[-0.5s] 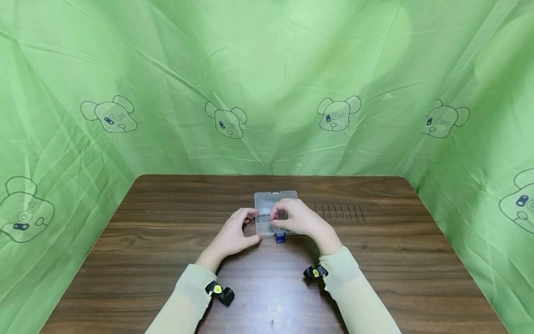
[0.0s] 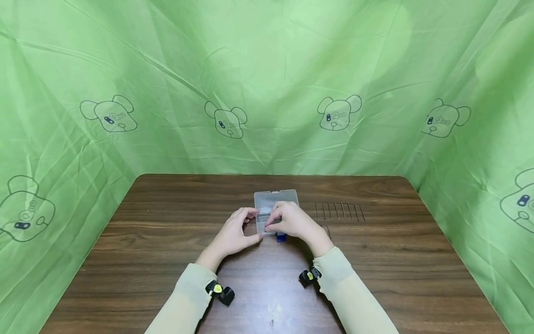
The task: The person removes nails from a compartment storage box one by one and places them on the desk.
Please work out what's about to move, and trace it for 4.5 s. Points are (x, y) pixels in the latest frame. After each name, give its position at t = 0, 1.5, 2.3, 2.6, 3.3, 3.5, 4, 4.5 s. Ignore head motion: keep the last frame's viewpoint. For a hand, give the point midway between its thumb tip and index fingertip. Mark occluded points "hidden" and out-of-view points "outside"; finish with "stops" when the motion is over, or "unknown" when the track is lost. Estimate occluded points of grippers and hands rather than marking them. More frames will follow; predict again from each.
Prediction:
thin metal nail: hidden hidden (268, 222) (267, 215) (295, 208) (312, 210) (337, 224) (338, 234)
right hand: (265, 230) (263, 232) (264, 228) (265, 220) (293, 212) (310, 213) (335, 219) (336, 227)

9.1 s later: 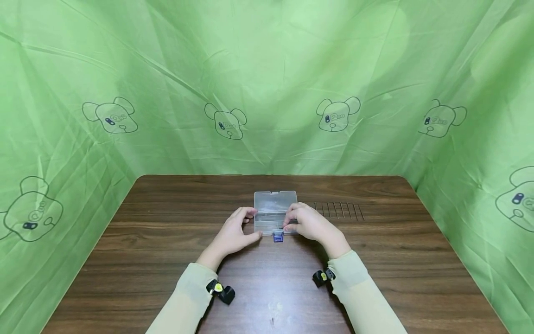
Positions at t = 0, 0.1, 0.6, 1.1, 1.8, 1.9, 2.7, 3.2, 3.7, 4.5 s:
thin metal nail: hidden hidden (282, 221) (286, 209) (327, 202) (334, 206) (342, 232) (341, 235) (340, 234) hidden
right hand: (283, 231) (284, 231) (281, 224) (286, 212) (326, 202) (333, 206) (339, 227) (338, 229) (337, 228) (333, 226)

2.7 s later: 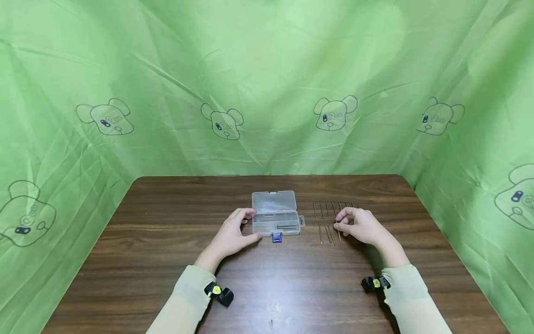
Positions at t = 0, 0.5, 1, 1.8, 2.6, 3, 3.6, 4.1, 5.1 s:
right hand: (336, 226) (335, 227) (335, 227) (330, 225) (294, 221) (287, 223) (283, 231) stops

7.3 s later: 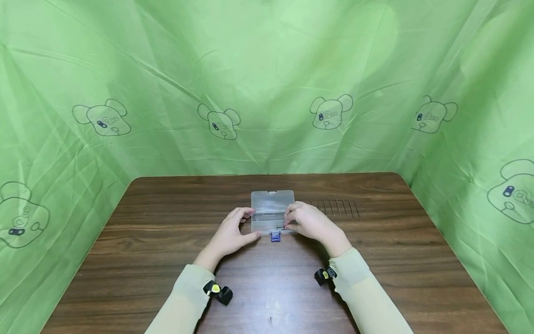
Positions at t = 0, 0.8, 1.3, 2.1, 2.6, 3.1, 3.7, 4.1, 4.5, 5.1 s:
thin metal nail: hidden hidden (286, 223) (294, 206) (327, 199) (341, 229) (341, 231) (340, 231) hidden hidden
right hand: (285, 229) (287, 233) (286, 232) (297, 209) (326, 199) (339, 221) (337, 224) (336, 225) (322, 218) (285, 220)

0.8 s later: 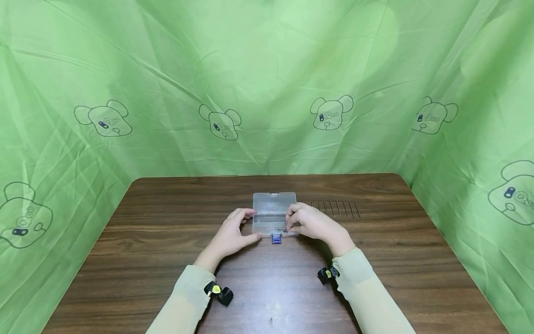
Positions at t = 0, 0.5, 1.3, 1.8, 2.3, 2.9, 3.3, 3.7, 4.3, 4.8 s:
thin metal nail: hidden (286, 224) (295, 207) (328, 200) (342, 229) (341, 231) (341, 232) hidden hidden hidden
right hand: (287, 234) (287, 233) (298, 210) (326, 200) (339, 222) (337, 225) (337, 225) (322, 219) (285, 220) (283, 229)

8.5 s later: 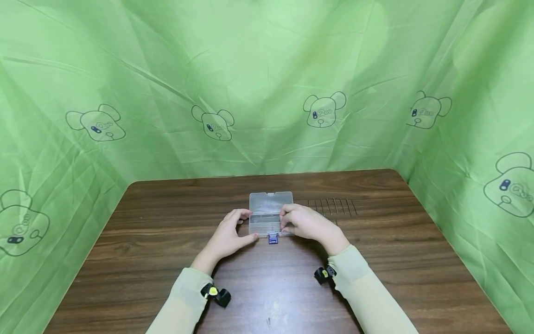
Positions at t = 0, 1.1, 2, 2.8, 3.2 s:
thin metal nail: hidden (281, 225) (286, 213) (339, 211) (345, 226)
right hand: (282, 232) (282, 232) (289, 217) (338, 211) (341, 220)

